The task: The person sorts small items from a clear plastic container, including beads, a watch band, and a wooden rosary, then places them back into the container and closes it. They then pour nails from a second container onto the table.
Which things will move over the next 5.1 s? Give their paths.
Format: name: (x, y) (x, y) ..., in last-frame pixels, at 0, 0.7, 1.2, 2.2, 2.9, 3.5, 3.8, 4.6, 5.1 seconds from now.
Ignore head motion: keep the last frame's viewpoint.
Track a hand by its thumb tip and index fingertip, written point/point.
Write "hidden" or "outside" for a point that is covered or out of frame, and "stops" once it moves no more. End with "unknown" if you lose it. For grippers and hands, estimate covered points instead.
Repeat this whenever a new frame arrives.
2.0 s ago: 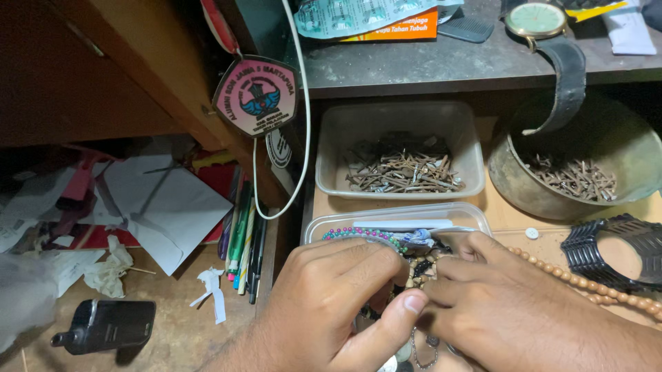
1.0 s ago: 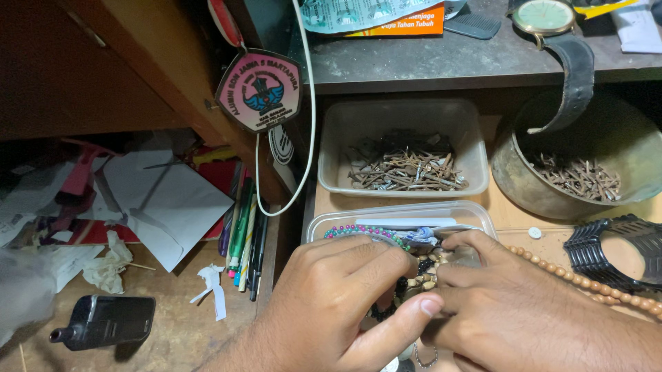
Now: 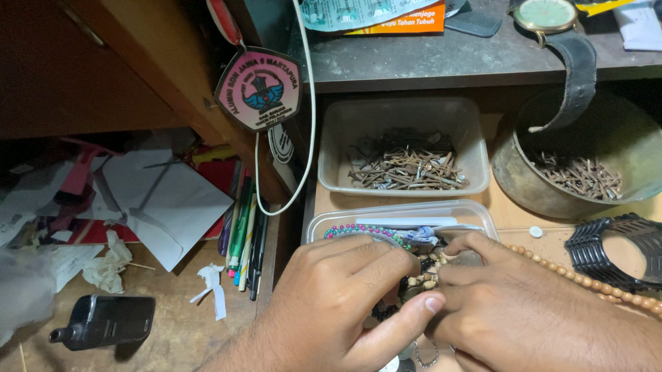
folded white paper: hidden (596, 367) (596, 367) (596, 367) (596, 367) (596, 367) (596, 367) (618, 361) (638, 275)
small clear zip bag with red strip: (465, 259) (478, 278) stops
left hand: (432, 307)/(413, 276) (430, 301)/(404, 282) (430, 302)/(400, 286) (431, 309)/(406, 280) (434, 308)/(414, 280) (401, 311)/(389, 234) (422, 319)/(396, 239) (436, 311)/(399, 239) (419, 288)/(405, 245)
right hand: (456, 363)/(473, 352) (542, 249)/(523, 220) (564, 276)/(561, 260) (532, 312)/(517, 287) (493, 332)/(474, 302) (539, 313)/(528, 286) (581, 338)/(590, 318) (578, 311)/(527, 267) (621, 216)/(593, 177)

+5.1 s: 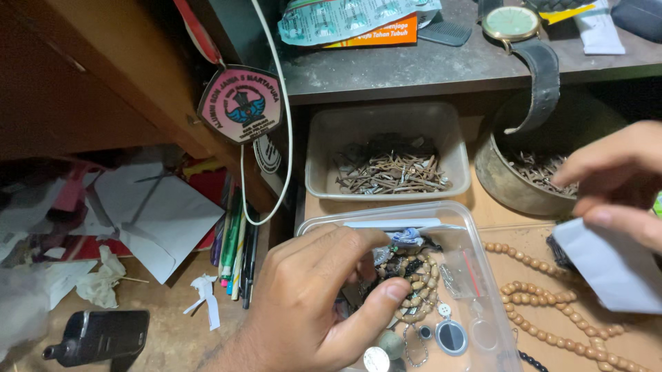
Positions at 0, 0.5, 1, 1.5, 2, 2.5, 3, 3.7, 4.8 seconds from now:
folded white paper: (612, 267) (458, 206) (445, 190) (440, 194) (426, 184) (401, 197) (418, 200) (413, 221) (396, 211)
left hand: (398, 287)/(384, 247) (405, 294)/(392, 251) (402, 303)/(391, 252) (407, 300)/(395, 244) (406, 296)/(391, 236) (406, 291)/(392, 232) (405, 293)/(391, 252) (405, 292)/(391, 252) (402, 294)/(391, 258)
right hand: (595, 211)/(567, 175) (522, 198)/(523, 170) (498, 182)/(506, 174) (484, 177)/(500, 157) (479, 167)/(506, 137) (448, 213)/(455, 178) (482, 209)/(475, 184) (489, 236)/(474, 215) (453, 233)/(442, 199)

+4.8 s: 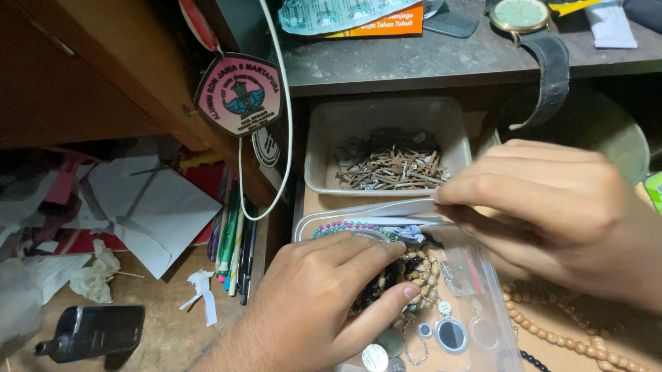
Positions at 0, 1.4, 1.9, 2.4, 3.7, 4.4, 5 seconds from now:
folded white paper: (401, 208) (394, 222) (399, 226) stops
small metal pin: hidden hidden (520, 339) (520, 339) hidden hidden (525, 288)
left hand: (405, 294)/(393, 256) (407, 295)/(398, 276) (408, 309)/(395, 282) (410, 306)/(398, 282) (408, 310)/(393, 284) (412, 306)/(397, 282) (447, 308)/(450, 262)
right hand: (460, 231)/(449, 196) (468, 240)/(454, 212) (516, 274)/(506, 252) (506, 258)/(487, 232) (540, 336)/(534, 328) (512, 328)/(518, 326) (550, 294)/(553, 277)

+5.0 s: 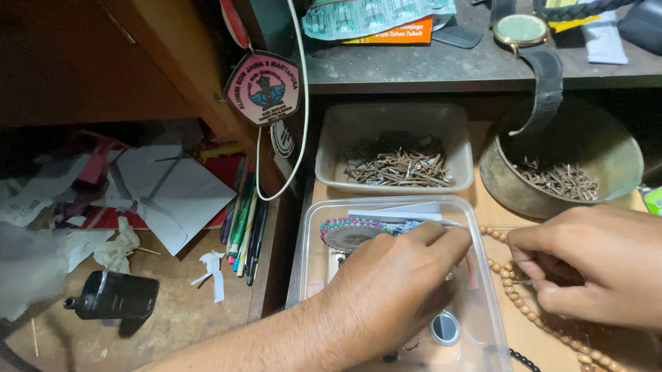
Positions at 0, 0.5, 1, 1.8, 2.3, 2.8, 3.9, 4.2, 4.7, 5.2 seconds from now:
small clear zip bag with red strip: (465, 273) (476, 278) (468, 278) (453, 277) (426, 273) (435, 270) (444, 259) (446, 263) (447, 253) (449, 258)
small metal pin: (522, 282) (520, 276) (521, 276) (490, 261) (467, 250) hidden hidden hidden hidden hidden
left hand: (447, 294)/(453, 251) (464, 287)/(471, 246) (464, 299)/(471, 239) (449, 289)/(435, 270) (434, 286)/(410, 259) (437, 288)/(416, 244) (438, 253)/(405, 233) (436, 262)/(406, 233) (432, 252)/(395, 227) (437, 262)/(410, 235)
right hand: (548, 293)/(551, 276) (545, 287)/(551, 270) (547, 283)/(556, 270) (541, 270)/(536, 255) (484, 264)/(486, 247) (471, 280)/(464, 258) (479, 265)/(473, 251) (477, 268)/(472, 254) (474, 265)/(459, 248) (466, 260)/(460, 244)

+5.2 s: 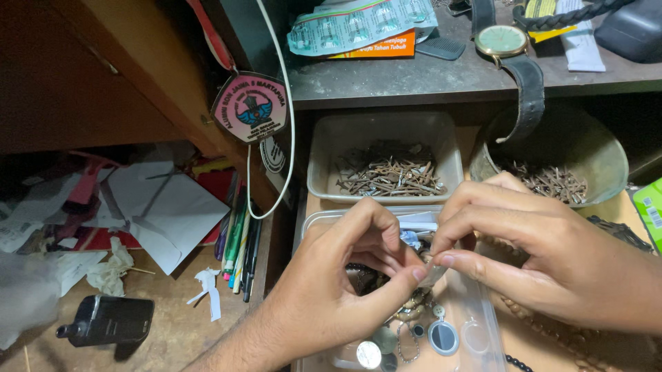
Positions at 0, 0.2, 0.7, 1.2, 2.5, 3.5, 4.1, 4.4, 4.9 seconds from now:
small clear zip bag with red strip: (432, 272) (429, 271) (424, 258) (416, 251) (423, 255) (427, 261) stops
left hand: (420, 276)/(392, 250) (420, 280)/(389, 254) (411, 273)/(381, 248) (416, 277)/(389, 253) (423, 278)/(397, 256) (422, 273)/(379, 266) (418, 267)/(371, 264) (421, 269)/(374, 269) (424, 271)/(379, 271)
right hand: (449, 273)/(444, 256) (451, 279)/(443, 258) (444, 277)/(439, 254) (437, 282)/(426, 262) (445, 277)/(436, 260) (449, 271)/(432, 260) (443, 297)/(432, 258) (443, 282)/(432, 256) (439, 277)/(431, 259)

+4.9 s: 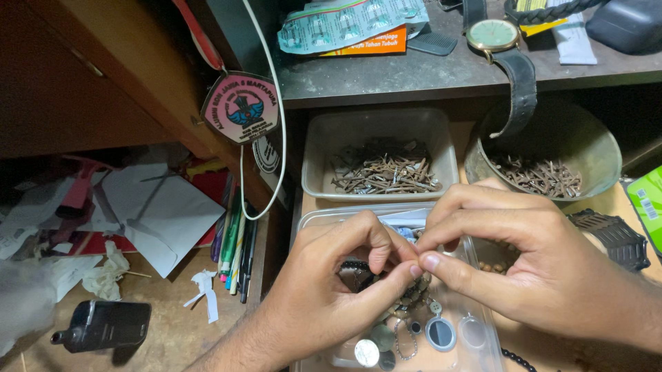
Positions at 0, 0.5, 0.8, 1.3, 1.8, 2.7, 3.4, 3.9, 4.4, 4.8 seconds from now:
small clear zip bag with red strip: (421, 260) (427, 267) (429, 269) (424, 262) (424, 260) (420, 265) (412, 256) (413, 259) (426, 269) (433, 279)
left hand: (417, 268)/(372, 270) (419, 271)/(373, 270) (416, 268)/(365, 267) (412, 266)/(365, 263) (413, 263)/(363, 263) (414, 278)/(402, 259) (417, 291)/(399, 289) (409, 289)/(388, 289) (426, 308)/(428, 281) (444, 304)/(424, 277)
right hand: (433, 273)/(424, 256) (438, 266)/(429, 258) (438, 266)/(427, 255) (433, 289)/(422, 253) (431, 278)/(418, 248) (430, 269)/(431, 256) (431, 284)/(430, 269) (424, 285)/(438, 266) (433, 287)/(448, 277) (451, 288)/(459, 283)

